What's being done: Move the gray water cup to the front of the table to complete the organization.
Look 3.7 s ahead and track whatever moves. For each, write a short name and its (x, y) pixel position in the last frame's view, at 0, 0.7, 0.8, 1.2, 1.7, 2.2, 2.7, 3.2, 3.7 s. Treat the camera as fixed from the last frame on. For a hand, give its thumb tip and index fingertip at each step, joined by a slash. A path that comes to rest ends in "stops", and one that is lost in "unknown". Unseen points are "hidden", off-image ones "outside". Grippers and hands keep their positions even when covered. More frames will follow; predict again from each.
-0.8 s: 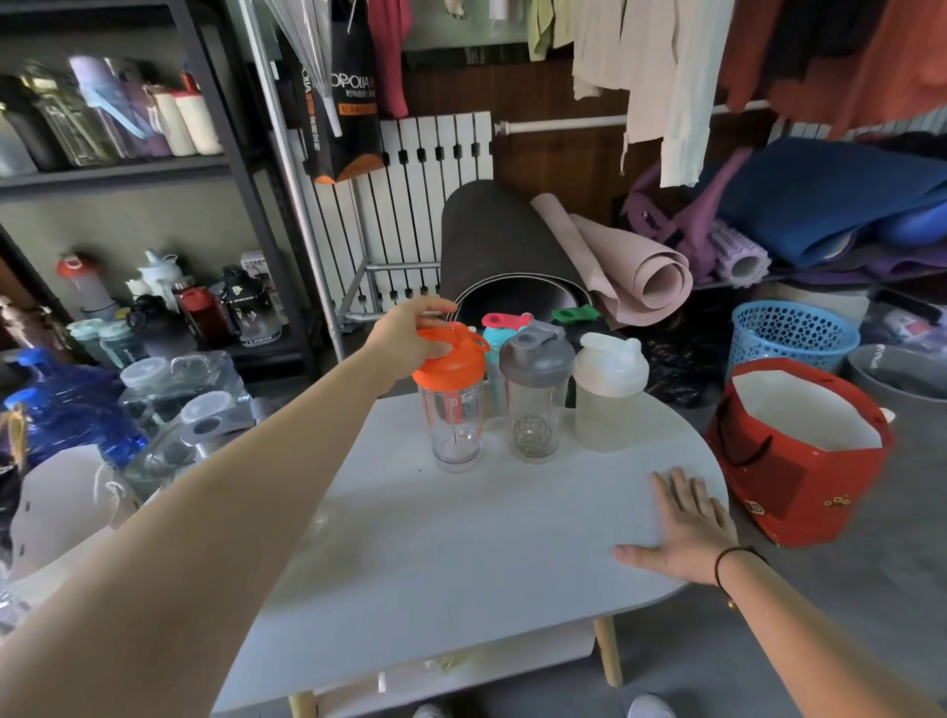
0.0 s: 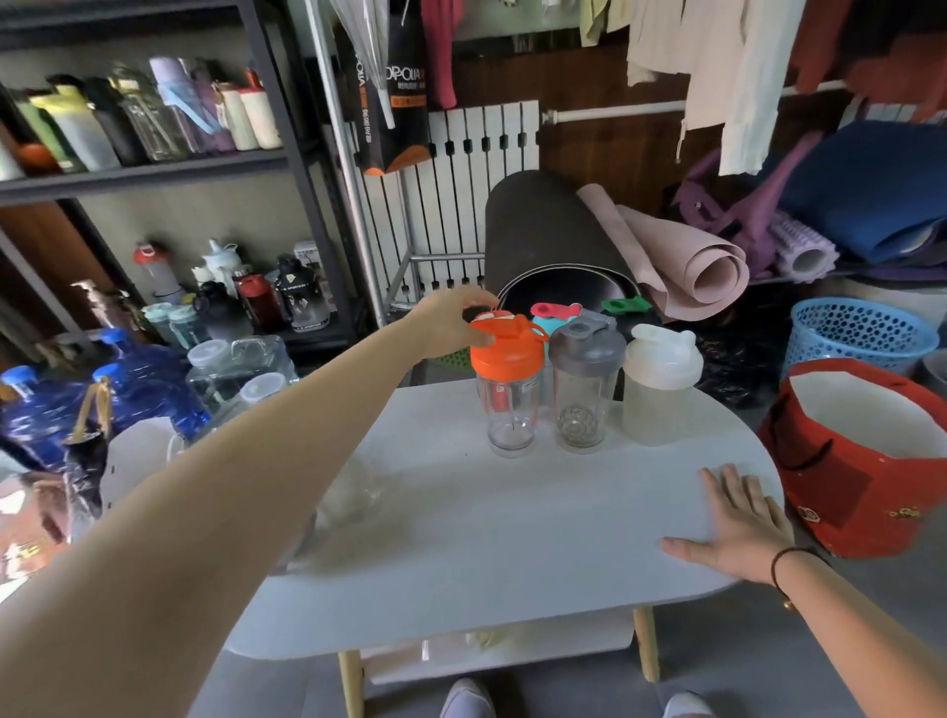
clear shaker cup with dark gray lid: (346, 481) (331, 464) (344, 468) (462, 469) (533, 463) (540, 460) (622, 454) (693, 441) (610, 435)
clear shaker cup with light gray lid: hidden (263, 525) (263, 525) (263, 525) (257, 507) (373, 496) (490, 458) (540, 456) (523, 453)
left hand: (494, 338)/(499, 301) (358, 457)/(357, 374) (374, 460)/(370, 373) (479, 458)/(467, 359) (234, 526)/(305, 464) (389, 543)/(394, 434) (542, 467)/(452, 413) (566, 492)/(519, 454) (542, 490)/(505, 450)
right hand: (655, 538)/(707, 463) (610, 564)/(660, 504) (567, 559)/(610, 494) (430, 510)/(478, 448) (496, 497)/(545, 441) (503, 499)/(556, 440) (583, 488)/(639, 443) (654, 474)/(709, 432) (579, 475)/(619, 429)

